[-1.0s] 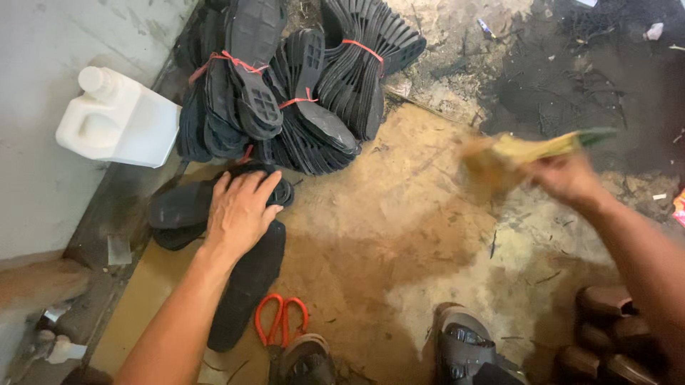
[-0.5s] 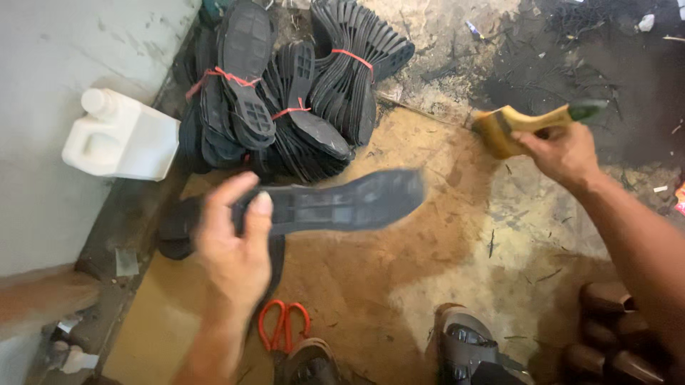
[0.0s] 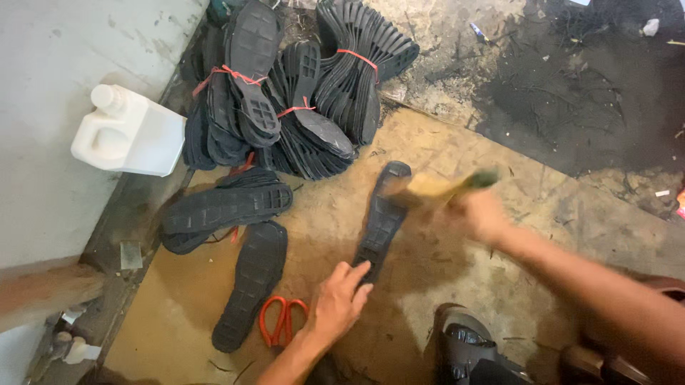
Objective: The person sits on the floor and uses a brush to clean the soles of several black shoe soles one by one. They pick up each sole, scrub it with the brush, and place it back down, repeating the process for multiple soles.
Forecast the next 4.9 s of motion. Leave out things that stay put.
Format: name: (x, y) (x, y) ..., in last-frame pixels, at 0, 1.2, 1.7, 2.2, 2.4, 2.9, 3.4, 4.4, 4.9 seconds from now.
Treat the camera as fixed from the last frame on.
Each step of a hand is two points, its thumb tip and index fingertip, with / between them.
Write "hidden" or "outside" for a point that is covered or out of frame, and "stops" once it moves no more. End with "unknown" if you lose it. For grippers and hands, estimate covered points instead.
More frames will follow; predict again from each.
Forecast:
yellow brush with green handle tip: (437, 188) (421, 226) (425, 230) (424, 255) (409, 315) (411, 322) (411, 317) (402, 264) (388, 343)
black rubber shoe sole: (382, 222) (388, 212) (388, 212) (388, 212) (388, 212) (431, 217) (414, 205) (414, 205) (416, 195)
left hand: (365, 289)/(363, 267) (341, 267)/(352, 256) (334, 266)/(352, 256) (331, 262)/(350, 252) (361, 262)/(358, 243) (393, 245)/(395, 221) (354, 270)/(350, 250) (345, 256)/(358, 237) (393, 251)/(397, 227)
right hand: (438, 213)/(440, 207) (416, 259)/(425, 265) (409, 267)/(413, 264) (414, 297)/(411, 284) (417, 335)/(418, 325) (417, 347)/(416, 336) (422, 335)/(424, 326) (413, 279)/(413, 265) (409, 352)/(406, 337)

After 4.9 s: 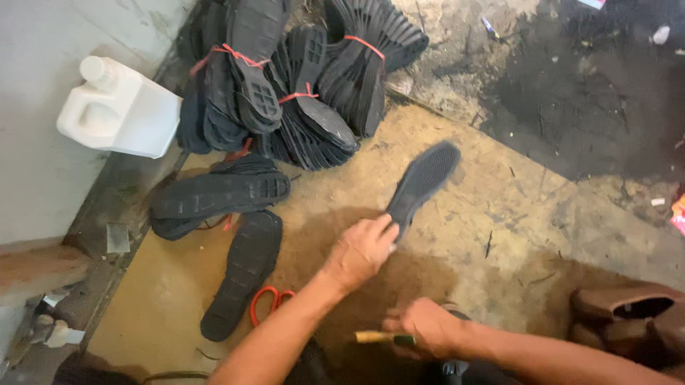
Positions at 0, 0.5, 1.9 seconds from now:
yellow brush with green handle tip: (380, 337) (407, 243) (550, 135)
black rubber shoe sole: (416, 191) (391, 214) (375, 215)
left hand: (391, 247)/(396, 223) (345, 258)/(351, 244) (345, 259)/(351, 241)
right hand: (400, 346)/(398, 332) (408, 251)/(406, 235) (511, 154)/(510, 143)

